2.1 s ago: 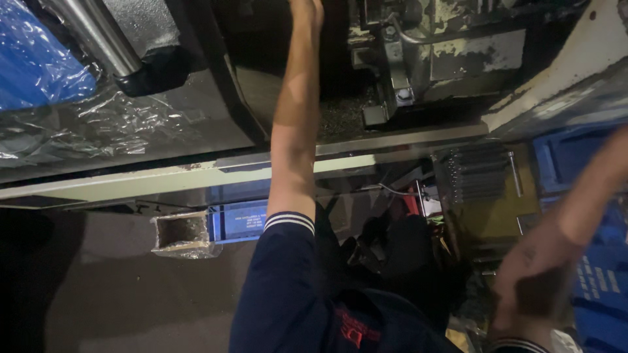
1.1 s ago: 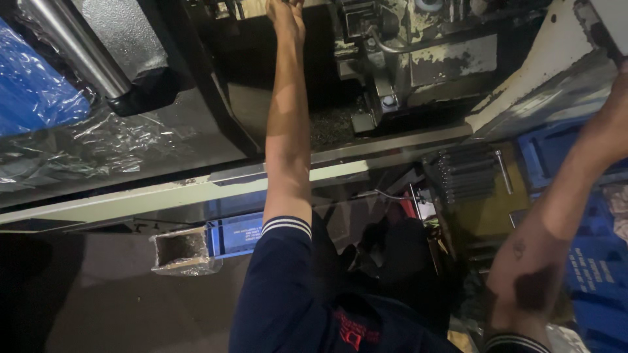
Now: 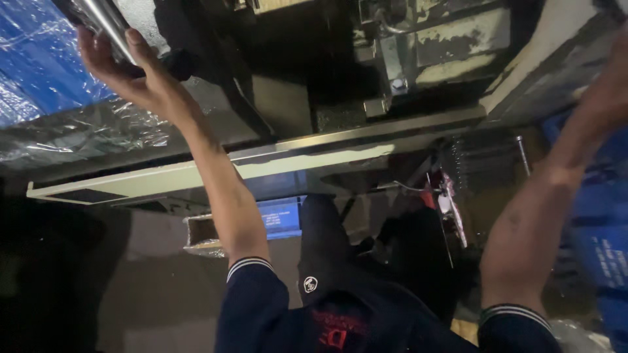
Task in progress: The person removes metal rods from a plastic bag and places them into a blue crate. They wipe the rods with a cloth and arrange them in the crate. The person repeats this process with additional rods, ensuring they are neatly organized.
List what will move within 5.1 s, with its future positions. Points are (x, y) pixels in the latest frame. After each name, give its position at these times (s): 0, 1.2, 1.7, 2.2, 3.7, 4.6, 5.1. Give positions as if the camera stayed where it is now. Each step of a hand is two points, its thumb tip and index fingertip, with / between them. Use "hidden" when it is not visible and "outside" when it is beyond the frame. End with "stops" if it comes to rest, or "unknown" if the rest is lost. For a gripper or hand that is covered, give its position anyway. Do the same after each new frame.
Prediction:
sliding machine door with plastic-covered window: (103, 108) hidden hidden (320, 59) stops
shiny metal rod: hidden (504, 275) (486, 255) hidden hidden (358, 196) (361, 203)
right hand: (599, 47)/(618, 40) (544, 261)/(537, 248) (488, 278)/(494, 252) (497, 262)/(505, 248) (492, 254)/(500, 239) unknown

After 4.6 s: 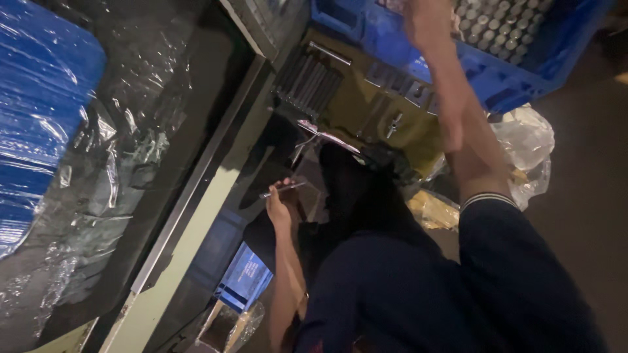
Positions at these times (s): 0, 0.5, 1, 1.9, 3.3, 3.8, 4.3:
shiny metal rod: (283, 189) (283, 194) (266, 196) (281, 217) (285, 221) stops
left hand: (271, 188)/(280, 182) (275, 194)/(277, 186) (250, 198)/(256, 190) (263, 221)/(271, 214) (267, 224)/(275, 217) (262, 226)/(271, 216) (268, 223)/(277, 218)

